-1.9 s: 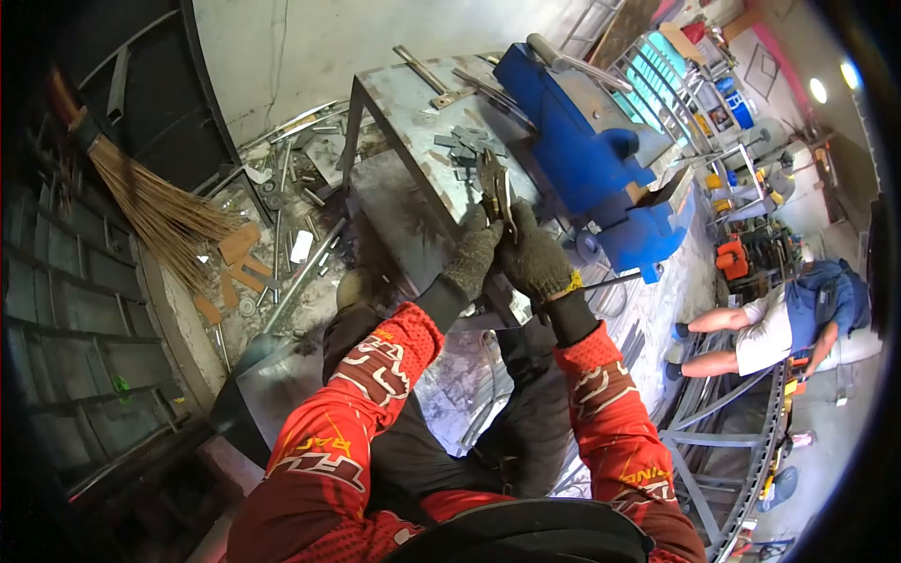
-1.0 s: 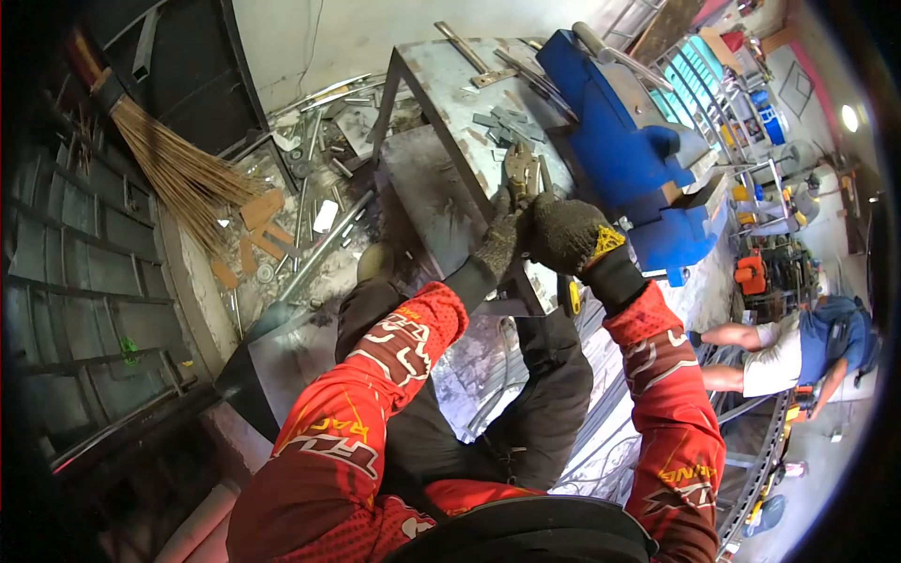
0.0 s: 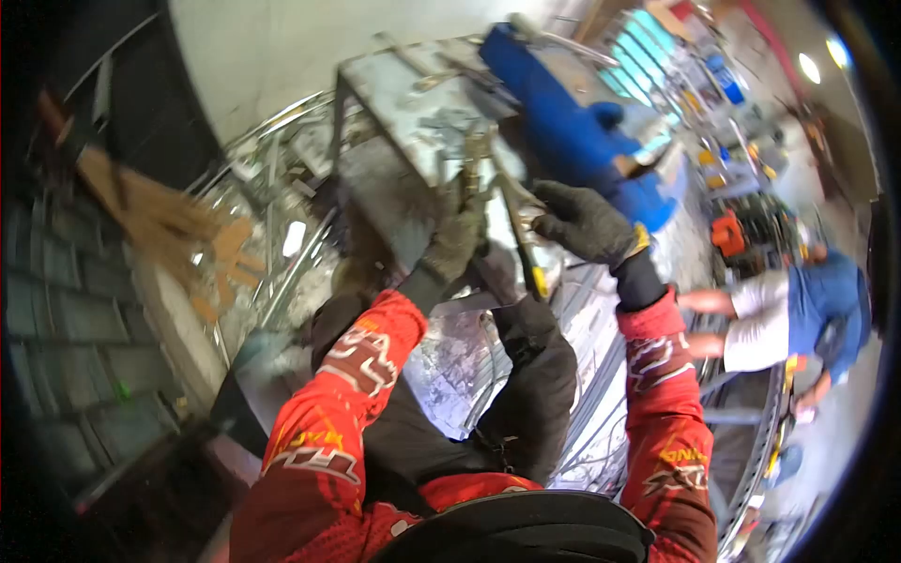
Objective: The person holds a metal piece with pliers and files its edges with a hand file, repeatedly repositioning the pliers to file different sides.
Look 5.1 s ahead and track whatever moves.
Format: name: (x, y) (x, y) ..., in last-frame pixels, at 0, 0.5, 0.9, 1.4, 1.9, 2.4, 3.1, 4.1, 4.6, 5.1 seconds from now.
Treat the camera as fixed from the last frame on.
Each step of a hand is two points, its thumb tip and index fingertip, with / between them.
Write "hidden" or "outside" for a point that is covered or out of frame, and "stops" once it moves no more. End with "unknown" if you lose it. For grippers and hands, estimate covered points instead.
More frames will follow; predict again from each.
locking pliers: (474, 172) (445, 206) (477, 286) (450, 277) (458, 264) (453, 254) (462, 279) (488, 329) (490, 326) (488, 320)
left hand: (482, 205)/(464, 166) (438, 194)/(463, 209) (464, 275)/(485, 284) (447, 270)/(467, 285) (457, 258)/(489, 263) (443, 249)/(474, 248) (460, 295)/(475, 296) (496, 348)/(493, 316) (502, 346)/(500, 318) (499, 337)/(492, 316)
right hand: (536, 223)/(530, 196) (545, 386)/(566, 365) (552, 378)/(571, 359) (548, 378)/(571, 356) (574, 318)/(587, 302) (531, 209)/(547, 188) (528, 238)/(527, 236) (520, 272)/(523, 264) (532, 273)/(526, 265) (544, 267)/(537, 258)

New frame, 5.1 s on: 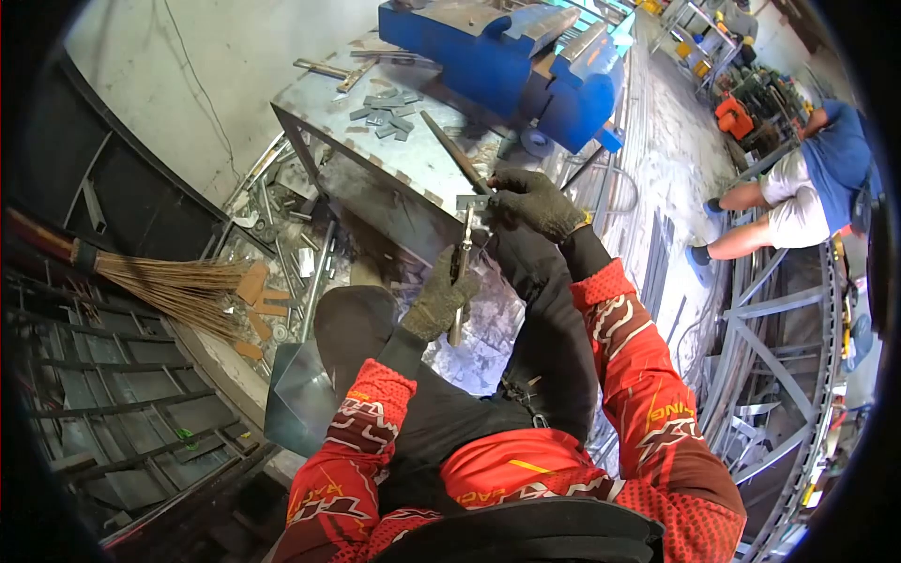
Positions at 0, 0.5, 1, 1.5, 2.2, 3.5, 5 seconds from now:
locking pliers: (463, 265) (466, 261) (484, 263) (498, 269) (472, 260) (456, 277) (426, 271)
hand file with yellow-black handle: (466, 166) (466, 166) (466, 166) (466, 166) (466, 166) (492, 246) (540, 262)
small flat metal piece: (472, 203) (474, 204) (502, 216) (523, 229) (483, 211) (459, 224) (448, 219)
left hand: (478, 278)/(468, 261) (480, 283)/(470, 250) (489, 298)/(471, 249) (501, 298)/(485, 265) (482, 286)/(475, 264) (473, 293)/(453, 265) (446, 277)/(438, 273)
right hand: (492, 194)/(486, 189) (484, 200)/(486, 204) (475, 250)/(472, 235) (486, 259)/(488, 245) (491, 257)/(507, 236) (518, 315)/(522, 277) (550, 309)/(552, 288)

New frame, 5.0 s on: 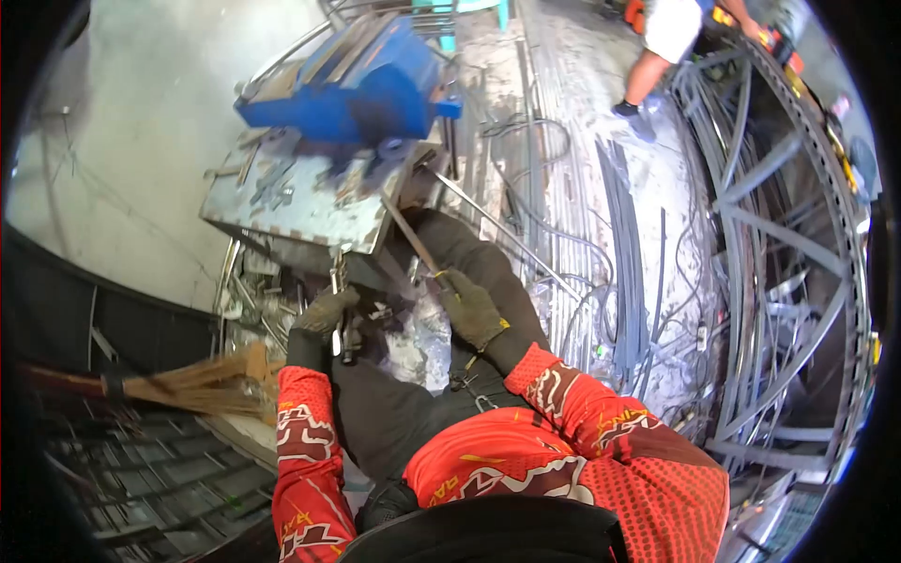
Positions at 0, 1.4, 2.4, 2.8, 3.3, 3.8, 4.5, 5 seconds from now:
hand file with yellow-black handle: (420, 251) (357, 257) (349, 243) (364, 248) (359, 247) (358, 245) (346, 235) (348, 213)
small flat metal piece: (339, 249) (331, 248) (348, 252) (356, 252) stops
left hand: (354, 297)/(354, 296) (345, 295)/(343, 293) (358, 308)/(358, 300) (368, 318)/(366, 303) (370, 319)/(368, 297) (366, 355)/(364, 325) (364, 318)/(361, 288) (366, 319)/(360, 291)
right hand: (443, 289)/(445, 268) (398, 297)/(386, 267) (386, 276)/(374, 247) (409, 286)/(396, 256) (403, 285)/(391, 256) (408, 283)/(392, 256) (385, 267)/(372, 240) (380, 245)/(374, 220)

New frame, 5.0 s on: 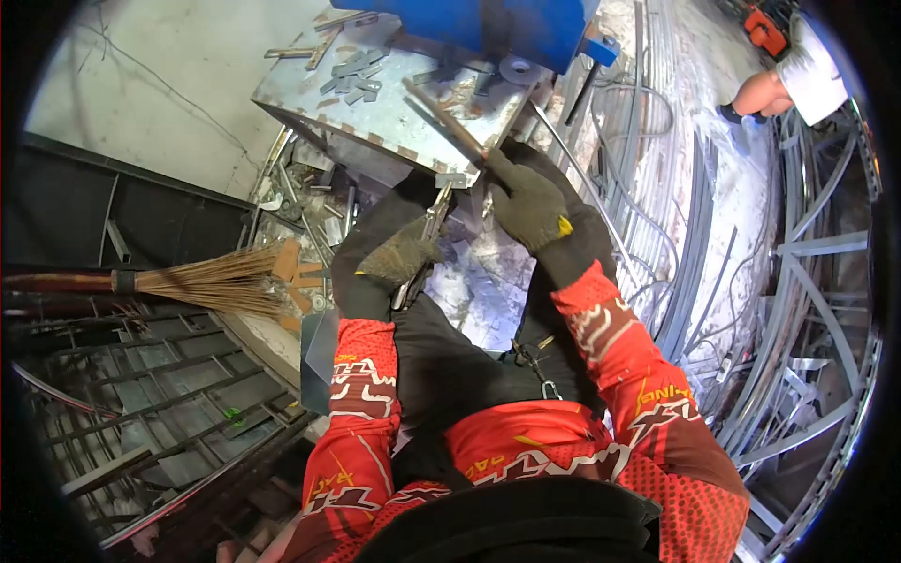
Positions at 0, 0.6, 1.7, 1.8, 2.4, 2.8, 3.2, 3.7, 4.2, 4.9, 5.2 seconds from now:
locking pliers: (428, 238) (428, 237) (427, 239) (427, 239) (426, 238) (427, 237) (425, 240) (427, 242) (449, 244) (465, 247) (469, 251)
hand file with yellow-black handle: (465, 138) (463, 182) (471, 176) (460, 171) (450, 166) (480, 210) (489, 208) (505, 163) (484, 193) (486, 181) (484, 178)
left hand: (441, 259)/(438, 222) (437, 249)/(432, 215) (443, 240)/(441, 223) (444, 248)/(444, 233) (445, 252)/(445, 237) (444, 252)/(447, 237) (443, 255)/(443, 238) (443, 252)/(449, 241) (463, 246)/(435, 202) (477, 270)/(461, 206) (478, 268)/(460, 208)
right hand: (493, 186)/(491, 153) (501, 239)/(494, 202) (500, 218)/(497, 230) (487, 206)/(490, 221) (482, 199)/(488, 214) (509, 241)/(513, 262) (519, 243)/(521, 256) (514, 223)/(510, 222) (497, 260)/(507, 209) (498, 246)/(500, 199) (497, 239)/(502, 190)

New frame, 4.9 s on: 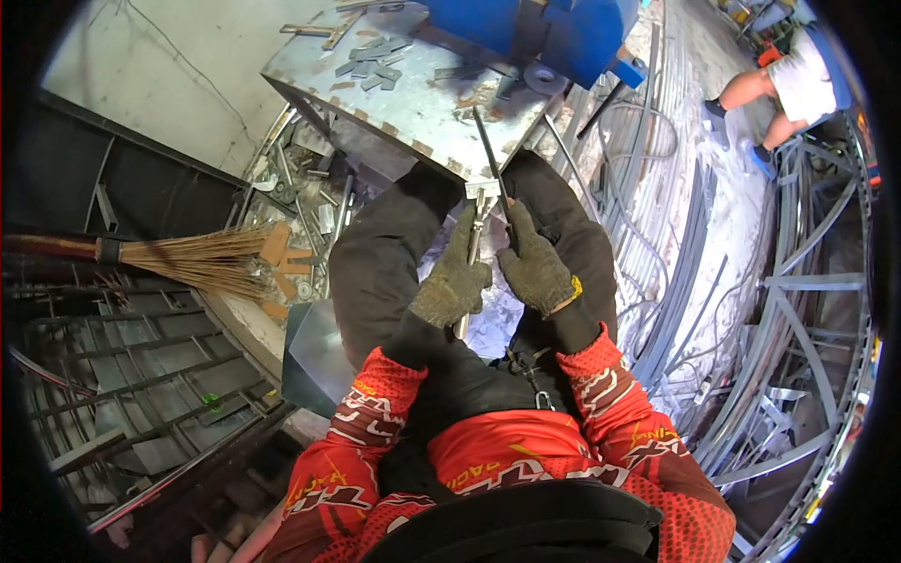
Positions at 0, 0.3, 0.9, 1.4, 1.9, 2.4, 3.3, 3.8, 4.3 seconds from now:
locking pliers: (473, 251) (477, 255) (481, 260) (474, 248) (465, 247) (470, 245) (478, 256) (419, 243) hidden
hand file with yellow-black handle: (500, 186) (499, 183) (499, 185) (498, 199) (496, 190) (500, 192) (513, 185) (509, 189) (478, 182)
small flat metal piece: (481, 189) (482, 187) (486, 197) (481, 180) (476, 180) (483, 177) (490, 182) (458, 184) hidden
left hand: (483, 275)/(473, 208) (484, 273)/(471, 210) (486, 273)/(468, 211) (480, 265)/(462, 197) (483, 255)/(457, 193) (484, 266)/(460, 201) (488, 272)/(468, 215) (434, 252)/(437, 229) unknown
right hand: (505, 253)/(511, 205) (505, 245)/(515, 197) (503, 249)/(509, 201) (501, 267)/(508, 218) (493, 260)/(504, 213) (497, 270)/(509, 220) (512, 262)/(528, 210) (526, 252)/(535, 211) (512, 248)/(502, 201)

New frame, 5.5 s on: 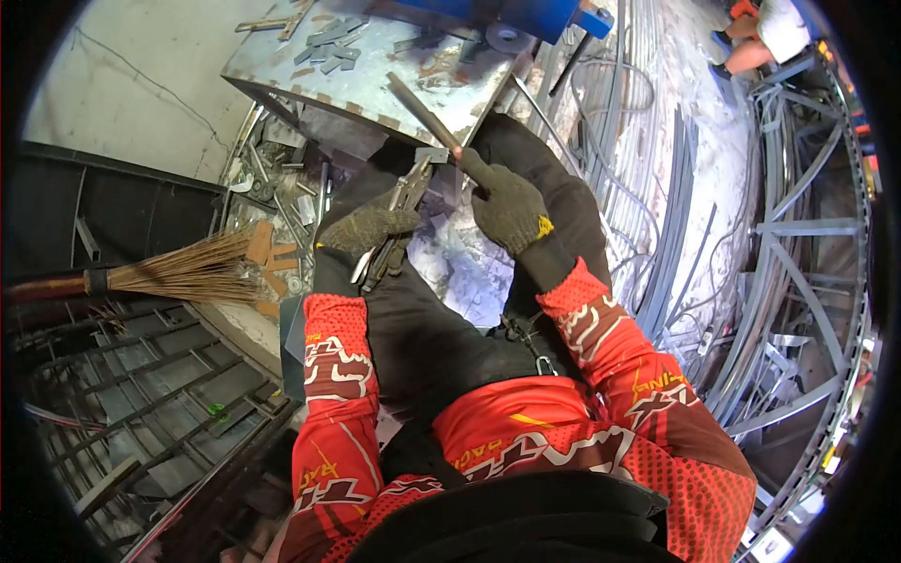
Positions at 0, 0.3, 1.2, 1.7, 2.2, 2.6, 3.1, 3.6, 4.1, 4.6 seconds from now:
locking pliers: hidden hidden hidden (407, 211) (428, 220) (424, 234) (418, 211) (395, 212) (395, 187) (407, 172)
hand file with yellow-black handle: (443, 135) (457, 166) (457, 179) (499, 176) (462, 155) (459, 158) (453, 164) (483, 164) (512, 163) (478, 164)
small flat metal piece: hidden hidden hidden (427, 143) (446, 155) (435, 169) (433, 147) (424, 144) (450, 171) (458, 164)
right hand: (481, 197)/(465, 152) (498, 230)/(479, 188) (497, 240)/(479, 198) (504, 236)/(500, 193) (474, 199)/(462, 190) (473, 206)/(462, 199) (472, 220)/(457, 209) (500, 226)/(490, 209) (544, 228)/(542, 184) (531, 233)/(521, 191)

